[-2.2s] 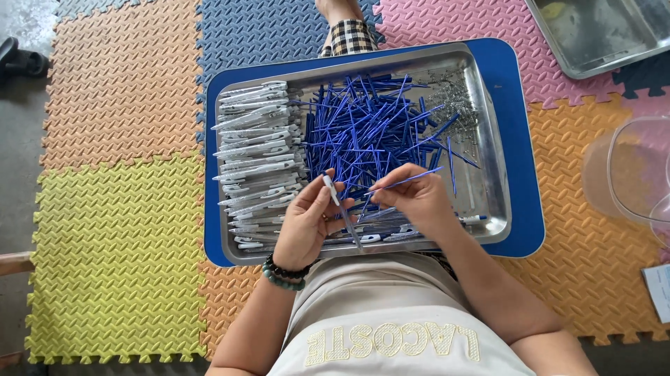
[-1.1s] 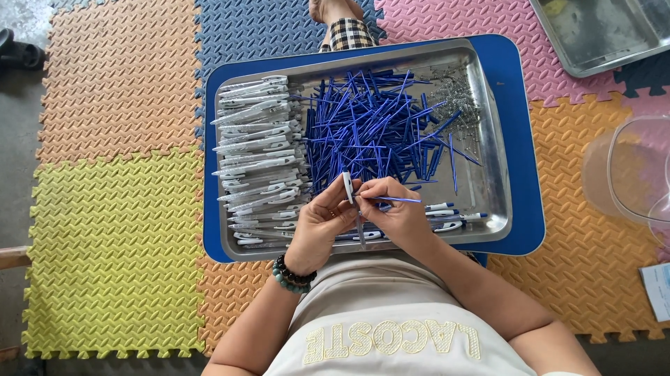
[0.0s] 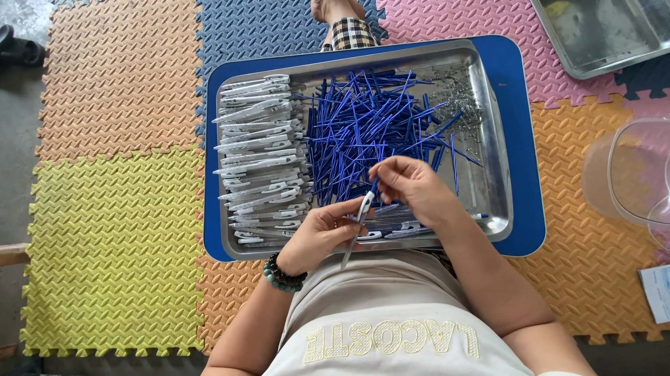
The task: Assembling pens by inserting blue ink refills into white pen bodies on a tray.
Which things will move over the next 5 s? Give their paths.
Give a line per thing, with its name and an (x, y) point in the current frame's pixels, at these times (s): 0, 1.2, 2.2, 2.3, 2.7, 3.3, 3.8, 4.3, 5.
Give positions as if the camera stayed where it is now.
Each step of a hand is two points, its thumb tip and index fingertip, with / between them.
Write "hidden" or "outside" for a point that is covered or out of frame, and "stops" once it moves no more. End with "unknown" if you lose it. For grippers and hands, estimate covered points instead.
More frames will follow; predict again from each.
white pen body: (357, 227) (337, 237) (255, 166) (255, 167) hidden hidden hidden hidden hidden
white pen body: hidden hidden hidden hidden hidden (341, 220) (335, 202) (328, 196) (358, 211)
blue ink refill: hidden (383, 171) (508, 116) (512, 116) (459, 160) (451, 158) (443, 159) (429, 174) (395, 189)
left hand: (358, 229)/(362, 197) (347, 230)/(352, 204) (254, 182)/(261, 170) (252, 185)/(262, 169) (307, 188)/(310, 180) (340, 228)/(336, 219) (330, 197)/(328, 185) (312, 175)/(313, 150) (354, 206)/(352, 182)
right hand: (380, 166)/(375, 171) (383, 166)/(378, 171) (498, 114)/(498, 116) (502, 114)/(500, 115) (455, 165)/(443, 162) (456, 148)/(442, 158) (435, 161)/(428, 162) (403, 183)/(407, 178) (365, 194)/(370, 192)

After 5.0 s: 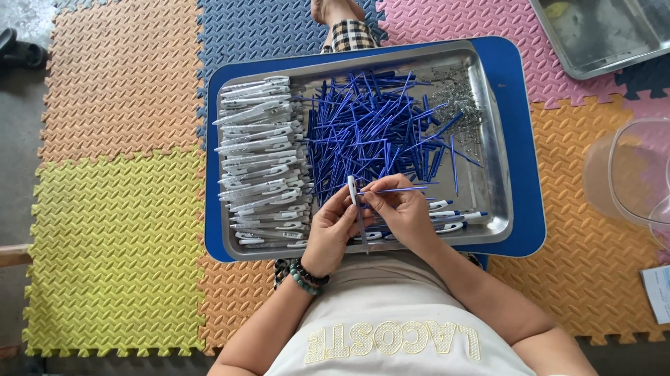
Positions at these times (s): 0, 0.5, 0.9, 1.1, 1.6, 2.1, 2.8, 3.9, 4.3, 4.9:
white pen body: (357, 212) (356, 210) (358, 209) (359, 206) (361, 211) (369, 218) (366, 230) (334, 231) (332, 234) (343, 234)
blue ink refill: (394, 190) (390, 197) (389, 201) (381, 211) hidden hidden hidden hidden hidden hidden
blue ink refill: hidden hidden hidden hidden hidden hidden hidden hidden (388, 190) (498, 128)
left hand: (354, 208)/(351, 184) (348, 207)/(344, 184) (351, 207)/(346, 184) (355, 207)/(349, 181) (357, 209)/(357, 184) (365, 217)/(369, 191) (362, 219)/(370, 209) (333, 211)/(345, 217) (332, 211)/(342, 219) (345, 214)/(354, 220)
right hand: (364, 195)/(369, 193) (360, 203)/(367, 198) (359, 203)/(367, 200) (362, 206)/(361, 199) (380, 162)/(387, 143) (376, 170)/(374, 177) (385, 175)/(370, 180) (378, 189)/(360, 194) (399, 175)/(383, 183) (504, 119)/(488, 126)

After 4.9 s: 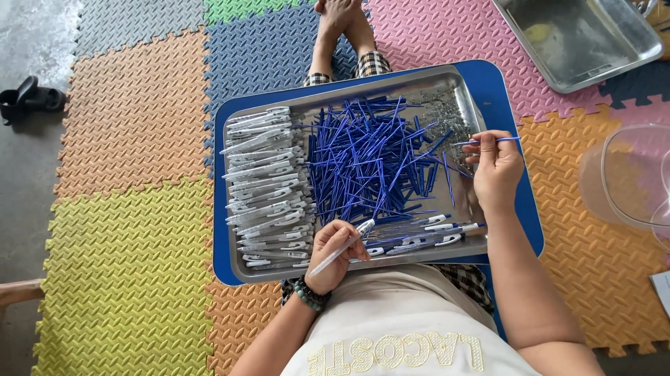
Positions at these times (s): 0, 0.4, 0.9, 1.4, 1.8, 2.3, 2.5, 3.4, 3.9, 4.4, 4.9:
white pen body: (342, 248) (346, 250) (338, 240) (254, 174) stops
white pen body: hidden hidden hidden hidden hidden hidden (355, 256) (357, 219) stops
blue ink refill: (486, 141) (488, 146) (464, 146) (462, 164) (441, 175) (439, 183) (433, 189) (387, 203) (390, 221) (383, 237) (399, 212)
left hand: (344, 229)/(353, 234) (350, 230)/(358, 235) (336, 223)/(339, 205) (257, 179)/(263, 168) (330, 255)/(333, 250) (359, 259)/(353, 249) (361, 261)/(359, 252) (355, 224)/(349, 199) stops
right hand: (491, 133)/(476, 139) (495, 129)/(479, 148) (458, 135)/(448, 153) (459, 155)/(444, 172) (441, 165)/(425, 187) (438, 176)/(424, 195) (416, 191)/(414, 193) (361, 211)/(366, 207) (358, 217)/(363, 216) (360, 222)/(360, 215) (366, 207)/(377, 207)

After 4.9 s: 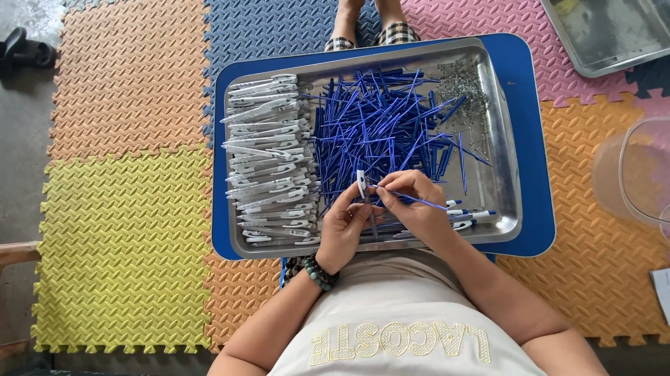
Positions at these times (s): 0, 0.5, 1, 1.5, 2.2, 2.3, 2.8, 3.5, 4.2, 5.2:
white pen body: (367, 204) (367, 202) (365, 198) (371, 206) (377, 220) (378, 220) (376, 220) (354, 215) (350, 209) (247, 97)
blue ink refill: (410, 197) (403, 205) (392, 218) hidden hidden hidden hidden hidden hidden hidden
blue ink refill: hidden hidden hidden hidden hidden hidden hidden (397, 174) (390, 185) (482, 117)
left hand: (367, 207)/(361, 178) (366, 208)/(358, 180) (366, 206)/(356, 178) (371, 208)/(367, 180) (379, 222)/(380, 193) (378, 221)/(380, 193) (375, 216)/(377, 194) (344, 200)/(360, 204) (330, 198)/(349, 199) (238, 107)/(248, 98)
right hand: (376, 191)/(388, 191) (370, 201)/(377, 201) (369, 201)/(371, 200) (384, 161)/(391, 138) (438, 105)/(423, 113) (448, 102)/(432, 109) (383, 165)/(375, 174) (407, 151)/(399, 165) (384, 179)/(381, 183) (468, 122)/(468, 118)

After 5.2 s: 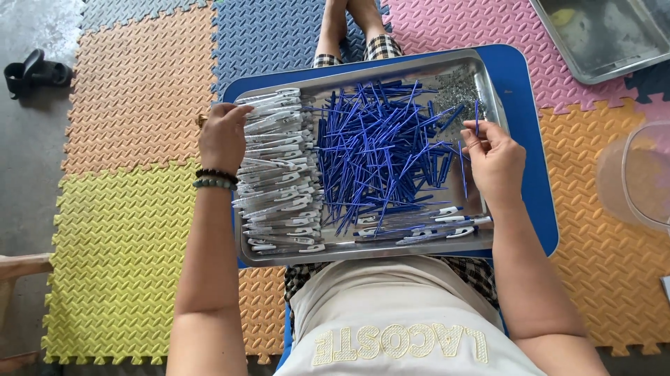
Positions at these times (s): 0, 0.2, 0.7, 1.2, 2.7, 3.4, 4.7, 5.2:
blue ink refill: (477, 125) (479, 125) (495, 131) (481, 208) (405, 180) (406, 206) hidden hidden
left hand: (243, 118)/(252, 109) (252, 123)/(262, 115) (278, 127)/(261, 108) (276, 126)/(262, 106) (367, 214)/(369, 191) (367, 216)/(369, 193) (369, 221)/(371, 197) (371, 227)/(377, 204)
right hand: (464, 131)/(464, 127) (465, 131)/(465, 125) (480, 136)/(475, 134) (488, 218)/(485, 206) (384, 189)/(386, 185) (375, 202)/(380, 201) (384, 167)/(384, 165) (415, 137)/(404, 141)

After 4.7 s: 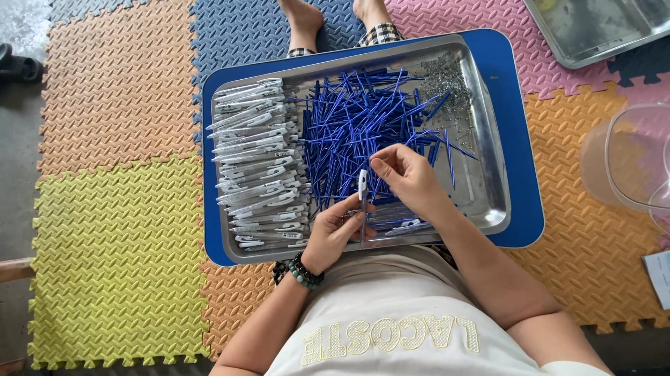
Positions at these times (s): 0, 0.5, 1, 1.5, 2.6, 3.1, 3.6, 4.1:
white pen body: (362, 206) (364, 214) (363, 213) (365, 216) (365, 216) (365, 216) (248, 170) (248, 163)
blue ink refill: hidden hidden hidden (398, 163) (489, 117) (507, 110) stops
left hand: (360, 216)/(362, 191) (362, 222)/(367, 199) (362, 222)/(365, 198) (362, 224)/(369, 201) (361, 223)/(368, 199) (361, 222)/(368, 198) (242, 173)/(253, 155) (303, 181)/(312, 170)
right hand: (373, 161)/(373, 159) (403, 129)/(392, 134) (381, 159)/(378, 167) (417, 133)/(411, 143) (482, 113)/(478, 117) (500, 109)/(495, 111) stops

